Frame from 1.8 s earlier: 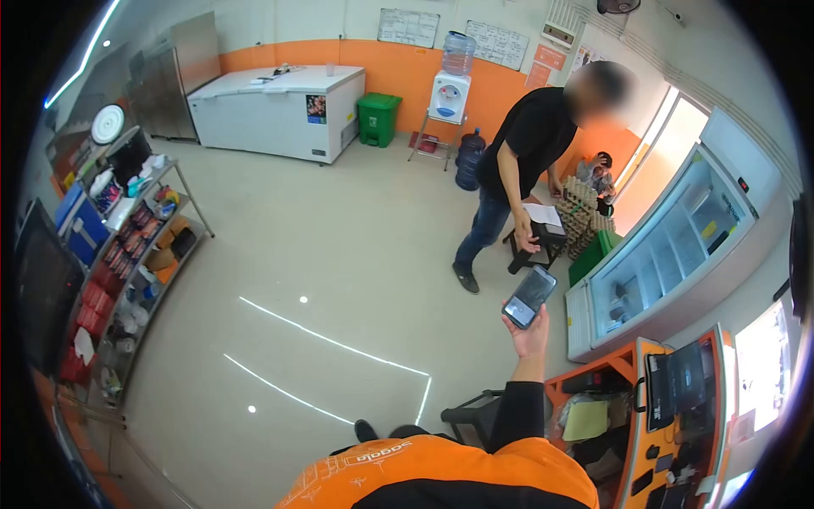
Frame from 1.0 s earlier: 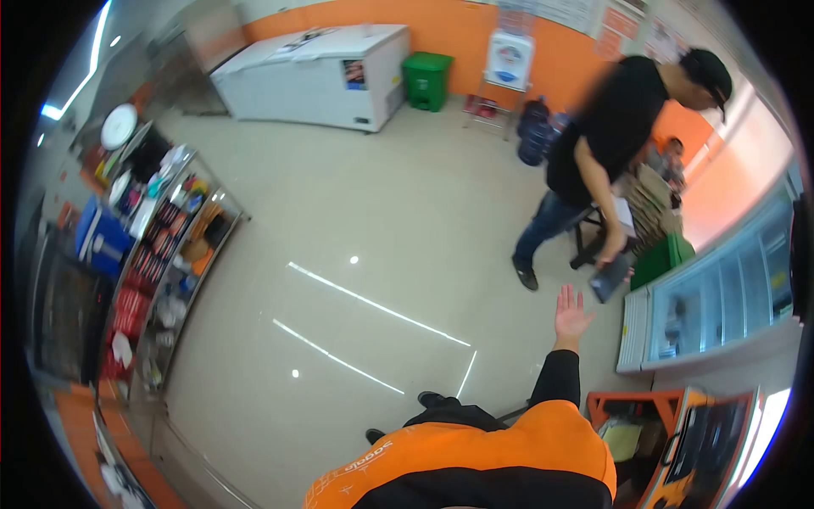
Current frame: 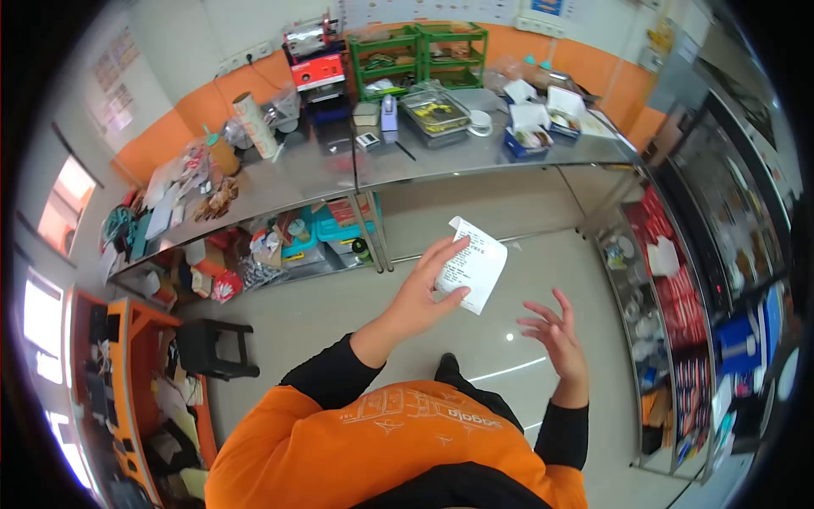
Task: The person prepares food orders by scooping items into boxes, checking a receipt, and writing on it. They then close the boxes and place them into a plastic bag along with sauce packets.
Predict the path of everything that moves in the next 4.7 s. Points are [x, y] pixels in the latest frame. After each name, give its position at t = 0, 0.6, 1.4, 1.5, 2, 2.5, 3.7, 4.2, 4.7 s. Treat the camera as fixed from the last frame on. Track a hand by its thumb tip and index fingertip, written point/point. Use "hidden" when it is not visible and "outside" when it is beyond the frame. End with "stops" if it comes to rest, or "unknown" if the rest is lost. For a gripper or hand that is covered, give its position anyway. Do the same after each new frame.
white paper receipt: [472, 265] [406, 177] [405, 159] stops
black pen: [406, 150] [406, 150] [416, 136] [414, 143] [408, 144] [410, 142] [417, 140] stops
left hand: [465, 294]/[467, 242] [398, 181]/[395, 166] [400, 159]/[392, 143] stops
right hand: [555, 325]/[552, 290] [408, 162]/[401, 153] [405, 144]/[406, 142] [402, 150]/[402, 149] [397, 153]/[397, 150] [400, 151]/[401, 149] [407, 150]/[406, 147] stops

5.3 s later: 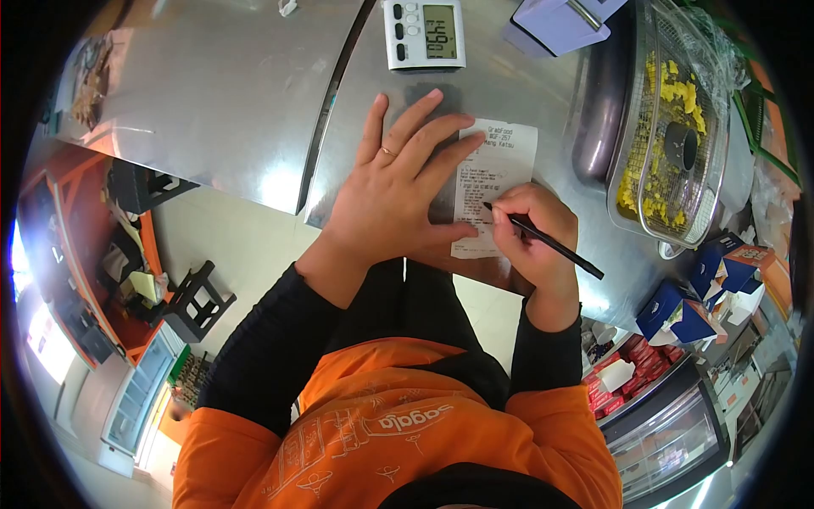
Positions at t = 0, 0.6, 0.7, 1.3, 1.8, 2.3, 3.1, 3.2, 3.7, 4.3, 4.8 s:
black pen: [546, 241] [540, 254] [538, 253] [543, 255] [519, 275] [525, 265] [533, 273] [527, 274] [528, 276] [553, 207] [558, 213]
right hand: [495, 214]/[504, 210] [498, 222]/[506, 218] [496, 222]/[503, 217] [495, 225]/[506, 222] [482, 238]/[489, 234] [488, 235]/[494, 229] [492, 242]/[500, 238] [491, 242]/[499, 238] [490, 247]/[497, 245] [511, 193]/[515, 191] [570, 282]/[588, 277]

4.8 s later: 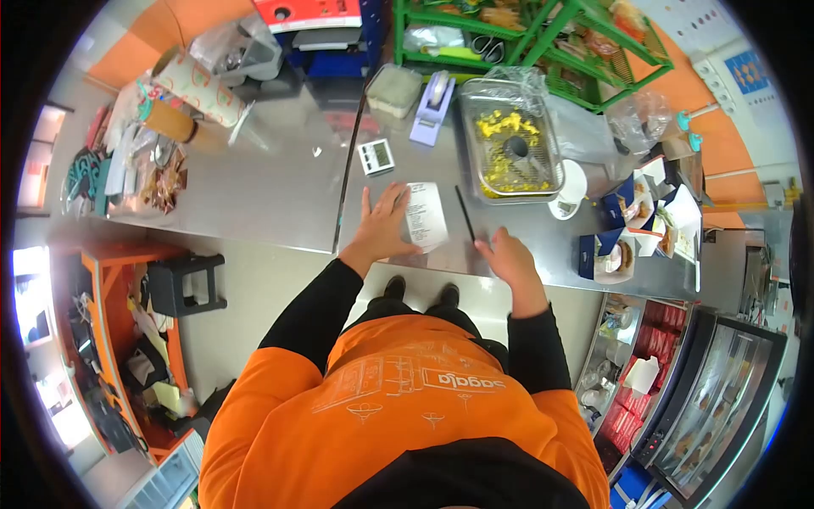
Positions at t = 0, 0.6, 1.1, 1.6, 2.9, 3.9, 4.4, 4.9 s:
orange Mang Katsu food box: [608, 257] [618, 252] [594, 255] [587, 257] [535, 244] [530, 230] stops
orange Mang Katsu food box: [630, 204] [630, 204] [630, 204] [630, 204] [630, 204] [604, 243] [599, 244] [607, 249]
left hand: [418, 251]/[405, 190] [610, 256]/[615, 223] [602, 260]/[596, 250] [588, 264]/[577, 249] [535, 274]/[547, 259] [594, 238]/[599, 217] [603, 244]/[589, 237] [610, 267]/[614, 239]
right hand: [481, 243]/[497, 242] [653, 256]/[654, 241] [628, 263]/[628, 248] [629, 271]/[634, 244] [582, 268]/[580, 250] [652, 234]/[656, 215] [639, 240]/[632, 231] [636, 264]/[640, 238]

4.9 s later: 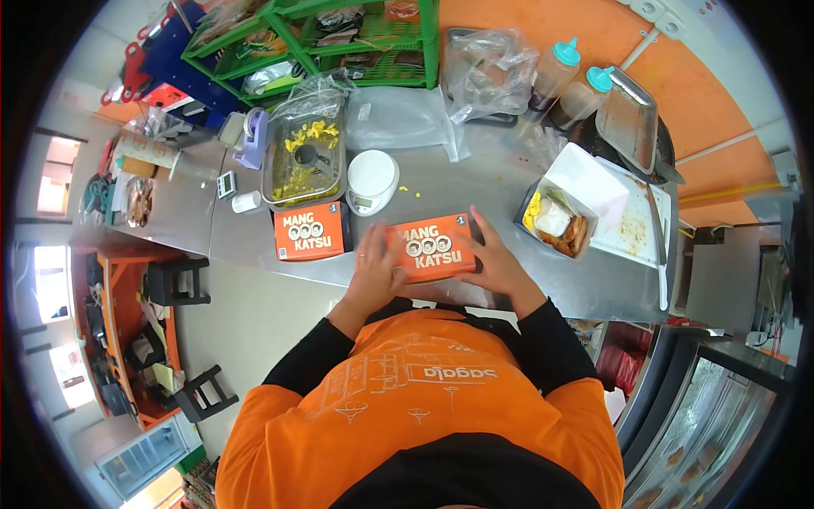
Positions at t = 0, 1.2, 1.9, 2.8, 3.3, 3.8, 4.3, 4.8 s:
orange Mang Katsu food box: [430, 249] [431, 250] [432, 250] [310, 233] [290, 232] stops
orange Mang Katsu food box: [557, 219] [557, 219] [557, 219] [557, 219] [558, 218] [544, 235] [536, 238] [536, 241]
left hand: [409, 271]/[404, 235] [415, 287]/[422, 244] [406, 278]/[428, 238] [289, 265]/[294, 217] [413, 259]/[425, 220] [534, 194]/[529, 161] [517, 226]/[512, 208] [511, 216]/[505, 220]
right hand: [460, 268]/[457, 231] [460, 282]/[440, 262] [455, 284]/[436, 267] [321, 253]/[296, 230] [576, 253]/[587, 246] [599, 240]/[604, 229] [573, 245]/[576, 234] [584, 246]/[570, 245]

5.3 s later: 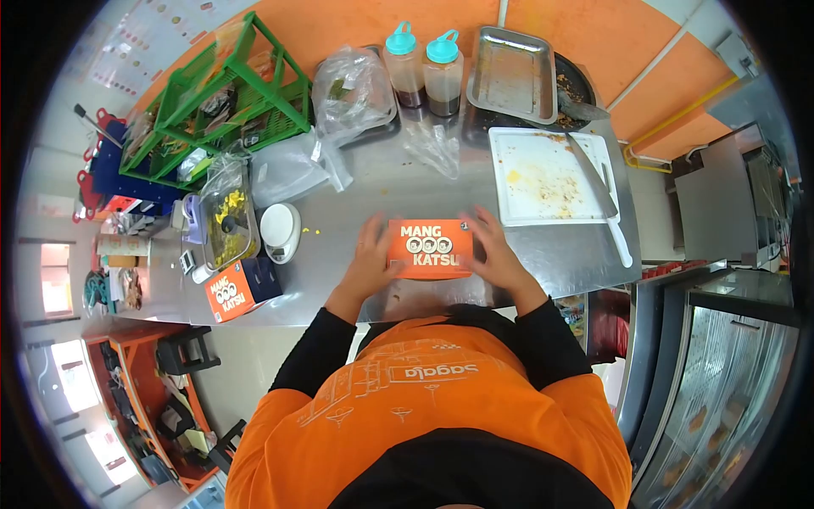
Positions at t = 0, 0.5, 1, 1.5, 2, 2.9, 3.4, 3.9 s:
orange Mang Katsu food box: [430, 248] [431, 247] [431, 248] [218, 303] [227, 291] [162, 316] [137, 290] [132, 287]
left hand: [404, 257]/[398, 226] [408, 279]/[428, 258] [417, 270]/[431, 223] [233, 332]/[213, 279] [203, 299]/[221, 284] [156, 310]/[172, 304] [132, 291]/[143, 283] [123, 300]/[132, 292]
right hand: [463, 255]/[466, 222] [459, 278]/[444, 254] [453, 276]/[443, 245] [258, 310]/[233, 283] [248, 265]/[260, 260] [172, 310]/[180, 307] [147, 283]/[163, 279] [193, 256]/[198, 251]

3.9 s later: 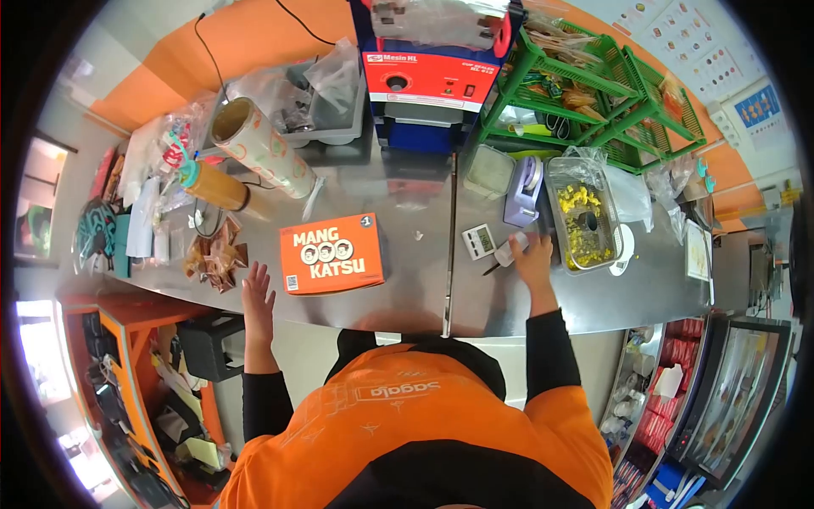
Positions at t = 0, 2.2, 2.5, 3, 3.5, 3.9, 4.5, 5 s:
white paper receipt: [510, 248] hidden [323, 262] [325, 263] [327, 255] stops
translucent plastic bag: [149, 144] [149, 144] [149, 144] [149, 144] [149, 144] [149, 144] [149, 159] [137, 164]

